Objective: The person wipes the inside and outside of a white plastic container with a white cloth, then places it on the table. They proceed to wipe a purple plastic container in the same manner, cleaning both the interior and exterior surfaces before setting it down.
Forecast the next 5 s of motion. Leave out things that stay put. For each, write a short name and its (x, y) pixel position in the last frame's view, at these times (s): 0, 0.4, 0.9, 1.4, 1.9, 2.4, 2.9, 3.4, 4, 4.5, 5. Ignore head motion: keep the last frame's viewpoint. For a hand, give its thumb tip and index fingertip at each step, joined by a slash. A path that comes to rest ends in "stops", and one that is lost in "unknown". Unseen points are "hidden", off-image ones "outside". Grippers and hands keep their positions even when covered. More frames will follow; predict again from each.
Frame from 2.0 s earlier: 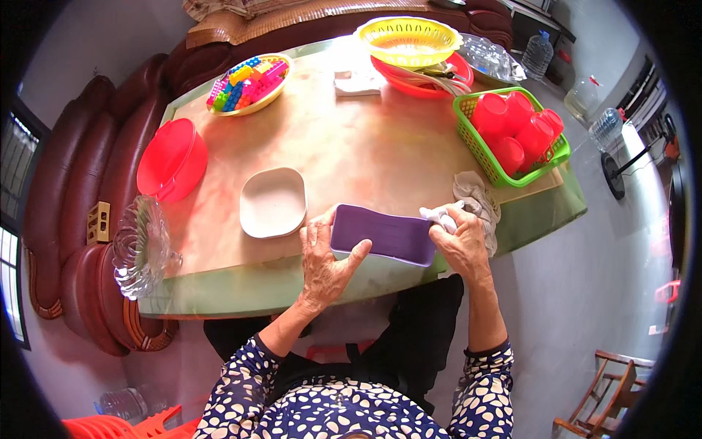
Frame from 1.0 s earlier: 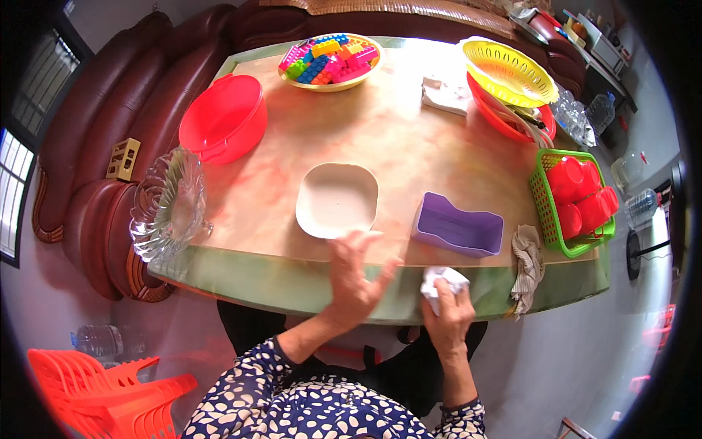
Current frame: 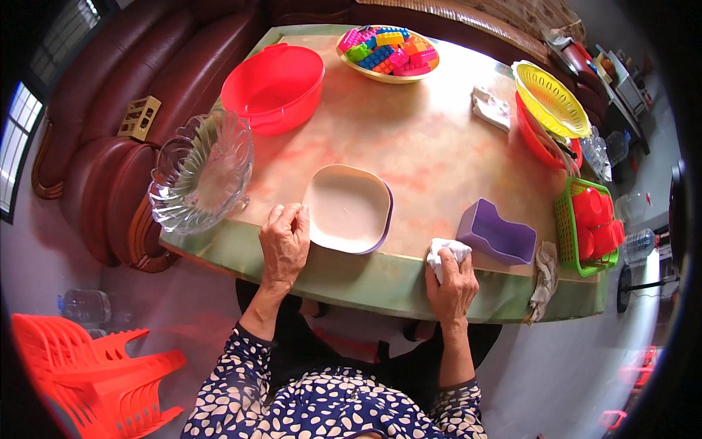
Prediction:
white cloth: (445, 255) (436, 254) (454, 313) (410, 319) (402, 315) (391, 296) (405, 286) (383, 306) (429, 287) (384, 322) (415, 315)
white rounded square plastic dish: (347, 209) (345, 216) (401, 310) (403, 302) (405, 306) (407, 309) (409, 313) (407, 308) (406, 304) (408, 306) (405, 299)
purple rounded square plastic dish: (388, 219) (372, 216) (350, 211) stops
left hand: (303, 206)/(300, 213) (296, 210)/(291, 211) (370, 311)/(375, 299) (375, 307)/(378, 283) (375, 310)/(378, 283) (375, 304)/(383, 282) (369, 298)/(385, 284) (365, 296)/(380, 281) (378, 299)/(384, 282) (374, 296)/(382, 285) (377, 295)/(377, 278)
right hand: (432, 265)/(442, 248) (424, 271)/(439, 246) (448, 322)/(458, 311) (411, 335)/(412, 326) (400, 335)/(402, 321) (392, 319)/(391, 305) (400, 306)/(405, 286) (383, 327)/(381, 317) (423, 302)/(429, 286) (389, 348)/(388, 339) (411, 331)/(416, 318)

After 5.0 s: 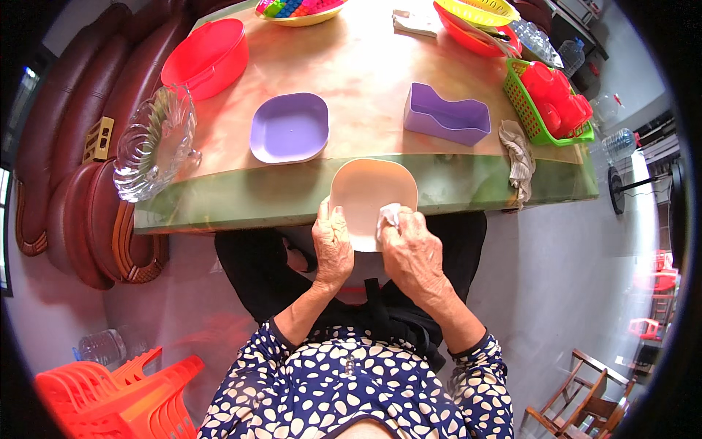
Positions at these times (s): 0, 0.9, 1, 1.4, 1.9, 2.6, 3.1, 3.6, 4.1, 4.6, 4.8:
white cloth: (388, 218) (370, 244) (384, 233) (382, 235) (394, 233) (381, 257) (389, 213) (389, 206) (345, 196) (359, 196) (348, 221)
white rounded square plastic dish: (373, 205) (366, 202) (367, 205) (368, 204) (367, 206) (356, 217) (361, 227) (368, 234) (373, 231) (387, 223) (377, 219)
left hand: (342, 206)/(339, 193) (344, 214)/(348, 205) (346, 215)/(346, 204) (347, 214)/(348, 202) (346, 208)/(349, 197) (314, 205)/(357, 192) (329, 213)/(367, 202) (337, 217)/(375, 205) (333, 216)/(367, 197) (342, 206)/(359, 191) (324, 207)/(349, 197)
right hand: (390, 237)/(390, 222) (375, 259)/(367, 240) (391, 248)/(384, 231) (386, 255)/(384, 239) (398, 248)/(399, 238) (382, 275)/(375, 254) (396, 230)/(396, 220) (391, 222)/(391, 211) (351, 219)/(344, 191) (360, 221)/(356, 194) (358, 247)/(344, 224)

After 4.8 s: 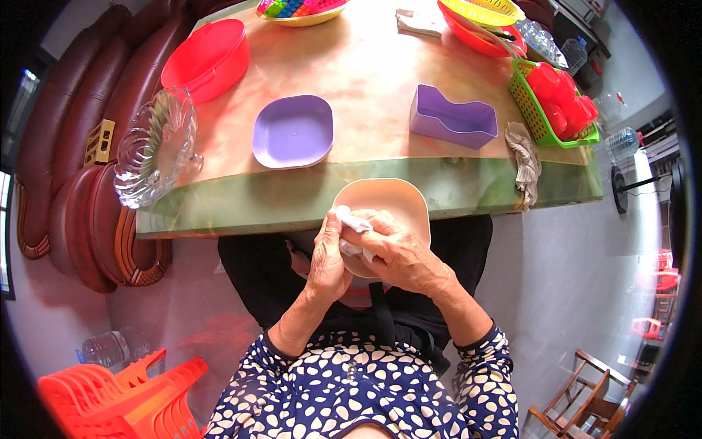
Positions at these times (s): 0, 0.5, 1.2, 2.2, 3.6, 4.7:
white cloth: (353, 227) (380, 195) (366, 193) (385, 216) (417, 213) (419, 269)
white rounded square plastic dish: (383, 224) (381, 221) (391, 224) (370, 218) (383, 238) (392, 205)
left hand: (329, 212)/(354, 202) (339, 211)/(356, 195) (348, 213)/(354, 192) (341, 216)/(341, 197) (361, 227)/(367, 203) (351, 222)/(329, 188)
right hand: (363, 253)/(349, 230) (382, 221)/(380, 191) (367, 217)/(361, 190) (396, 242)/(385, 222) (411, 218)/(412, 191) (424, 216)/(427, 198)

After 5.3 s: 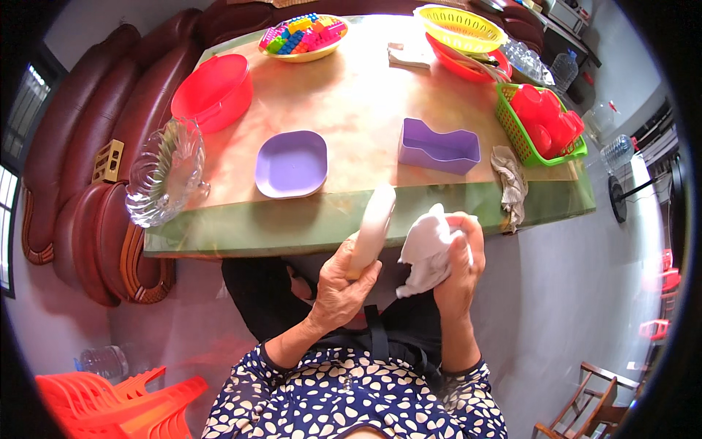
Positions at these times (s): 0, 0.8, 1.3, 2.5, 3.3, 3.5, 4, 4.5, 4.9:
white cloth: (428, 248) (393, 236) (412, 224) (369, 261) (379, 244) (410, 228) (381, 246) (407, 230) (386, 235)
white rounded square plastic dish: (373, 228) (374, 250) (382, 255) (382, 245) (363, 267) (377, 259) (363, 263) (376, 259) (362, 261)
left hand: (378, 267)/(377, 234) (383, 283)/(384, 253) (385, 288)/(386, 259) (383, 284)/(384, 256) (381, 289)/(383, 264) (382, 294)/(384, 266) (384, 287)/(387, 263) (385, 286)/(389, 266) (379, 285)/(381, 264)
right hand: (451, 238)/(440, 224) (384, 237)/(387, 221) (404, 220)/(407, 210) (359, 270)/(364, 258) (365, 257)/(370, 243) (400, 228)/(401, 213) (369, 261)/(373, 244) (394, 238)/(398, 221) (372, 249)/(378, 229)

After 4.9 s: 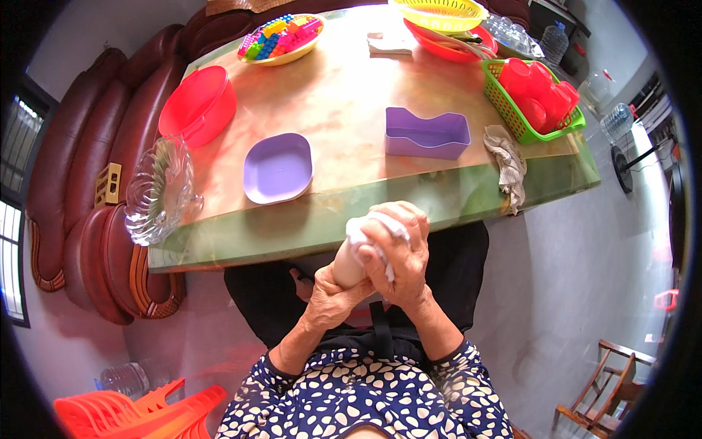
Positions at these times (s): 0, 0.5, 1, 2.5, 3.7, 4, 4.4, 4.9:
white cloth: (374, 232) (369, 250) (449, 206) (350, 256) (390, 225) (398, 222) (397, 212) (368, 263)
white rounded square plastic dish: (355, 259) (351, 237) (364, 250) (366, 251) (364, 262) (366, 256) (361, 249) (344, 233)
left hand: (375, 283)/(375, 261) (340, 255)/(347, 229) (352, 258)/(355, 232) (325, 259)/(349, 240) (376, 289)/(378, 256) (371, 290)/(371, 252) (359, 283)/(354, 237) (342, 258)/(332, 220)
right hand: (360, 247)/(364, 226) (362, 276)/(363, 239) (439, 211)/(455, 187) (343, 273)/(341, 253) (379, 230)/(382, 215) (387, 221)/(390, 208) (383, 218)/(389, 197) (372, 279)/(366, 247)

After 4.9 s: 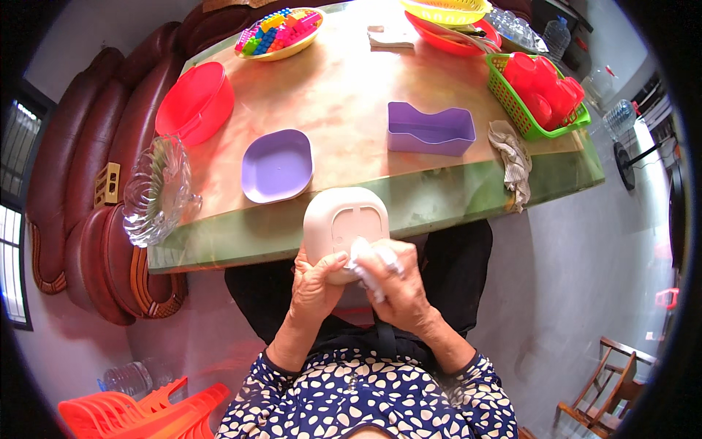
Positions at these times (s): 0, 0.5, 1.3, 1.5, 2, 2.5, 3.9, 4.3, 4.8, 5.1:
white cloth: (371, 263) (385, 224) (413, 230) (397, 256) (398, 220) (360, 269) (392, 236) (353, 215) (433, 225) (413, 214)
white rounded square plastic dish: (346, 233) (358, 242) (359, 246) (353, 240) (357, 244) (364, 238) (343, 195) (359, 193) (355, 197) (366, 204)
left hand: (343, 259)/(333, 219) (363, 260)/(358, 224) (339, 255)/(341, 224) (332, 248)/(336, 220) (338, 250)/(342, 219) (323, 241)/(347, 221) (320, 198)/(329, 179) (318, 201)/(352, 188) (309, 189)/(338, 173) (318, 197)/(348, 186)
right hand: (375, 279)/(368, 247) (371, 240)/(386, 211) (404, 247)/(407, 218) (391, 274)/(389, 244) (397, 239)/(389, 211) (376, 284)/(352, 251) (395, 252)/(388, 217) (356, 238)/(343, 202) (408, 247)/(409, 221) (402, 224)/(401, 202)

